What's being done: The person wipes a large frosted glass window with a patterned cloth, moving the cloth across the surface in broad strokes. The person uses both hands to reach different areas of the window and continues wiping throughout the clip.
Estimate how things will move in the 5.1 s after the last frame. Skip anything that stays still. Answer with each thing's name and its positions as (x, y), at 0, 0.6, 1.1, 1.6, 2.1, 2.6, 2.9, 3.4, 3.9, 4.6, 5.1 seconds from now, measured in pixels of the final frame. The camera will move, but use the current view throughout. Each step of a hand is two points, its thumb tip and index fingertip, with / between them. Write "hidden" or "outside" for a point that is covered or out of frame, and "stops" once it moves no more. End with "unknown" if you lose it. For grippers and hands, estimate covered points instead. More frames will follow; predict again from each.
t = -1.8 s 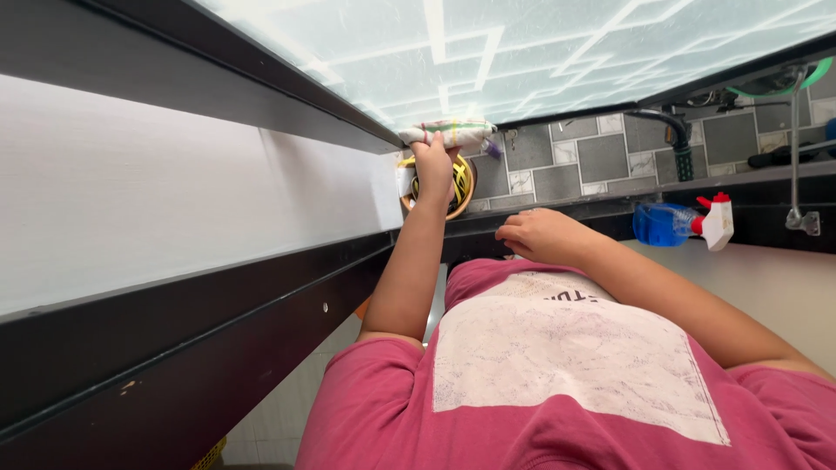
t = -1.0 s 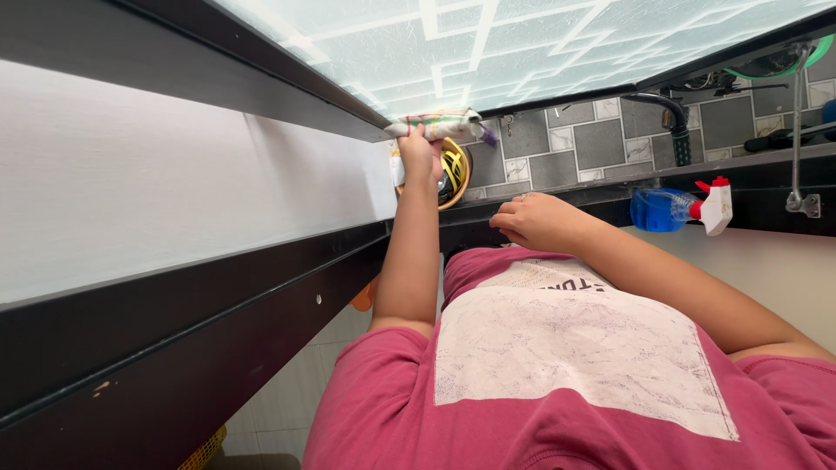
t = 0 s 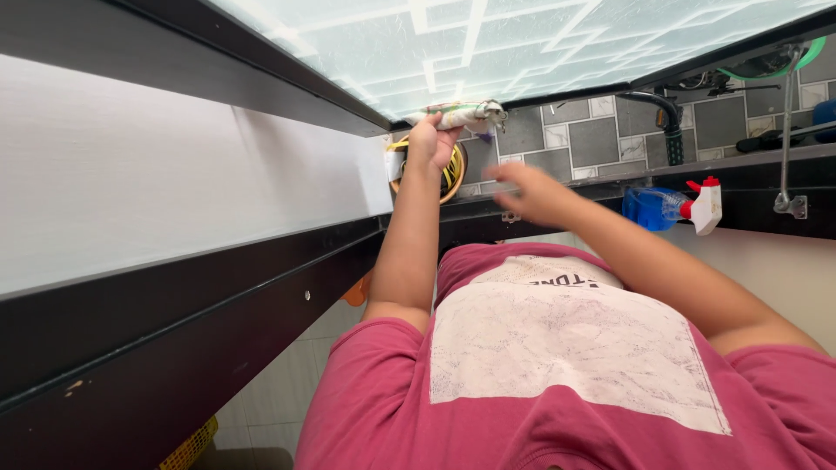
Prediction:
white patterned cloth: (457, 115) (452, 117) (452, 112) (455, 112) (463, 118) (465, 115) (481, 115) (505, 86) (495, 105) (544, 85) (531, 106)
left hand: (440, 110)/(442, 108) (343, 126)/(285, 131) (350, 107)/(271, 116) (350, 109)/(274, 116) (376, 120)/(297, 125) (380, 120)/(300, 124) (377, 120)/(299, 122) (372, 118)/(297, 125) (360, 131)/(294, 123) (352, 121)/(290, 131) (450, 154)/(419, 126)
right hand: (493, 194)/(485, 179) (459, 114)/(463, 110) (473, 107)/(465, 106) (477, 101)/(468, 101) (466, 128)/(469, 110) (464, 121)/(477, 97) (471, 126)/(486, 102) (514, 104)/(523, 74) (496, 113)/(507, 96) (546, 90)/(563, 72) (541, 108)/(548, 90)

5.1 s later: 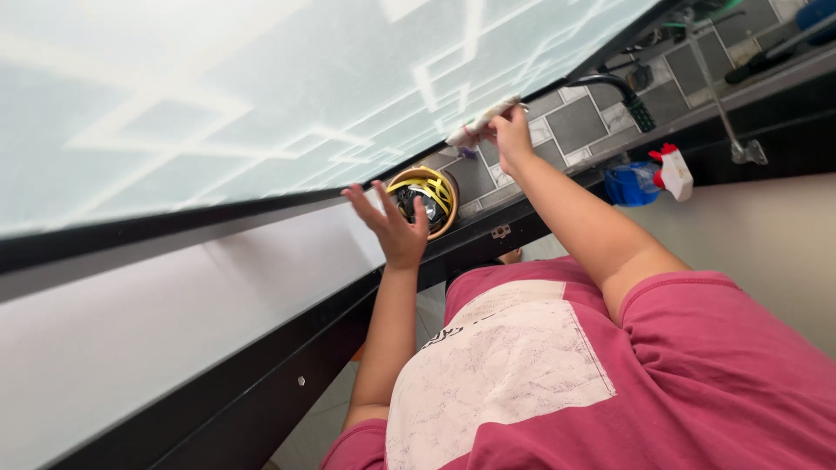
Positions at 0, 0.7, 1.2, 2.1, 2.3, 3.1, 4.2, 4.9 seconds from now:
white patterned cloth: (483, 123) (493, 116) (500, 117) (539, 104) (520, 112) (541, 102) (465, 139) (542, 95)
left hand: (415, 195)/(373, 184) (457, 203)/(444, 173) (442, 217)/(426, 181) (448, 215)/(432, 180) (450, 217)/(433, 182) (456, 223)/(441, 187) (457, 226)/(440, 188) (452, 227)/(446, 200)
right hand: (493, 123)/(493, 105) (499, 104)/(507, 95) (497, 109)/(519, 96) (547, 94)/(548, 90) (522, 108)/(523, 105) (518, 109)/(544, 100) (451, 144)/(491, 125) (545, 93)/(555, 76)

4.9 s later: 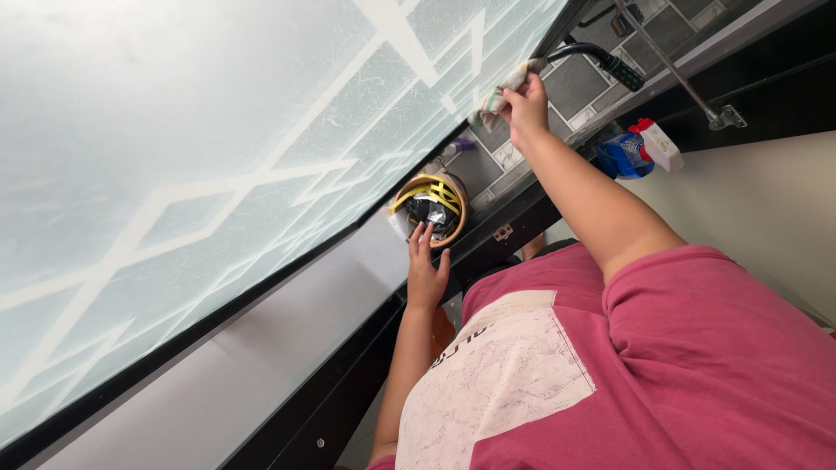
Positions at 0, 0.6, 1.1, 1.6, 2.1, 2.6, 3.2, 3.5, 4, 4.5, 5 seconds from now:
white patterned cloth: (506, 91) (538, 50) (537, 38) (512, 76) (509, 83) (512, 58) (538, 46) (542, 42) (519, 74) (549, 6) outside
left hand: (446, 250)/(433, 225) (459, 244)/(450, 217) (458, 249)/(450, 225) (462, 247)/(455, 222) (466, 241)/(459, 216) (467, 234)/(460, 205) (470, 245)/(465, 218) (470, 244)/(465, 216) (466, 247)/(462, 222) stops
right hand: (508, 89)/(514, 69) (527, 66)/(556, 33) (542, 44)/(577, 0) (516, 63)/(540, 45) (501, 84)/(527, 60) (505, 85)/(521, 82) (494, 72)/(558, 25) (503, 90)/(567, 20) (492, 87)/(522, 50) (526, 44)/outside (535, 26)/outside

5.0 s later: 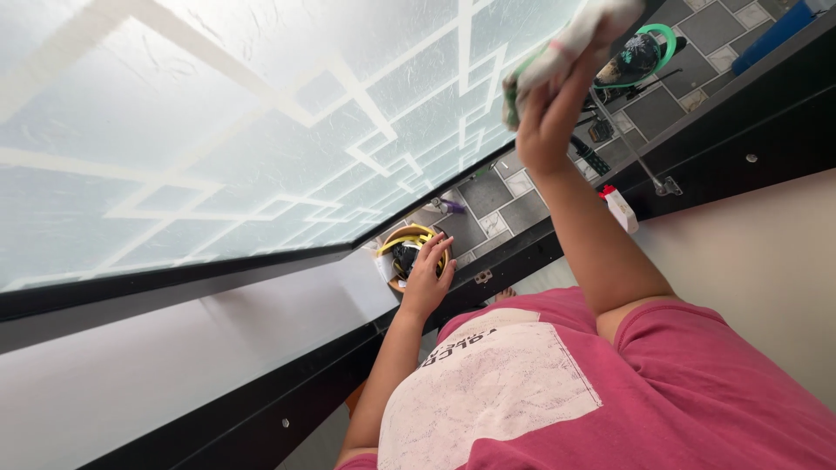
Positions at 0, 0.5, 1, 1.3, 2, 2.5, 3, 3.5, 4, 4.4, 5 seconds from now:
white patterned cloth: (564, 52) (521, 115) (545, 89) (523, 115) (554, 70) (558, 65) outside (565, 64) (551, 65) (577, 2) (568, 74)
left hand: (453, 261)/(454, 240) (455, 260)/(456, 236) (458, 259)/(460, 234) (464, 252)/(466, 226) (458, 255)/(458, 232) stops
right hand: (537, 82)/(587, 53) (503, 130)/(536, 100) (516, 106)/(557, 72) (500, 131)/(532, 99) (518, 99)/(567, 55) (526, 92)/(581, 42) outside (539, 90)/(588, 41) (524, 93)/(567, 45) (569, 45)/outside (541, 95)/(570, 56)

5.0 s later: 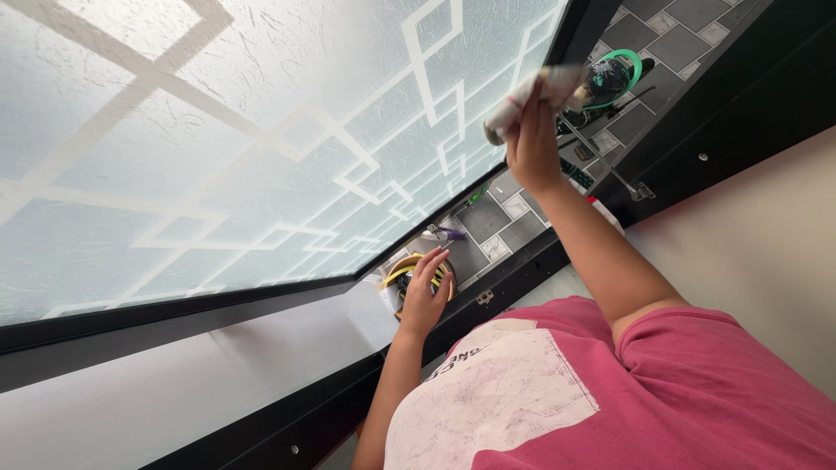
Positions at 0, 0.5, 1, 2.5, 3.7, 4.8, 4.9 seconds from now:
white patterned cloth: (530, 99) (532, 23) (545, 44) (524, 81) outside (554, 22) (534, 72)
left hand: (449, 275)/(449, 254) (452, 274)/(453, 254) (452, 275)/(451, 253) (444, 277)/(443, 253) (430, 263)/(429, 241) (429, 273)/(427, 251) (427, 273)/(425, 251)
right hand: (510, 119)/(530, 84) (531, 46)/outside (517, 80)/(558, 35) (502, 103)/(537, 54) outside (519, 59)/(569, 3) (503, 100)/(544, 53)

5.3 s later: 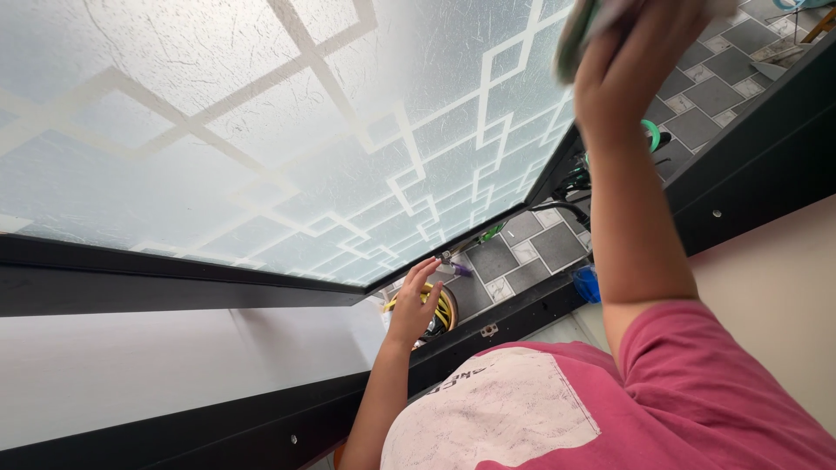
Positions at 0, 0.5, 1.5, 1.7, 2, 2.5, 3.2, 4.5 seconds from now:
white patterned cloth: (590, 23) (576, 100) (531, 156) (538, 151) (572, 13) (500, 175) (491, 166) (516, 54)
right hand: (605, 37)/outside (538, 124)/(586, 87) (508, 172)/(535, 137) (517, 170)/(542, 131) (580, 10)/outside (472, 194)/(471, 188) (472, 197)/(459, 182) (443, 112)/(475, 50)

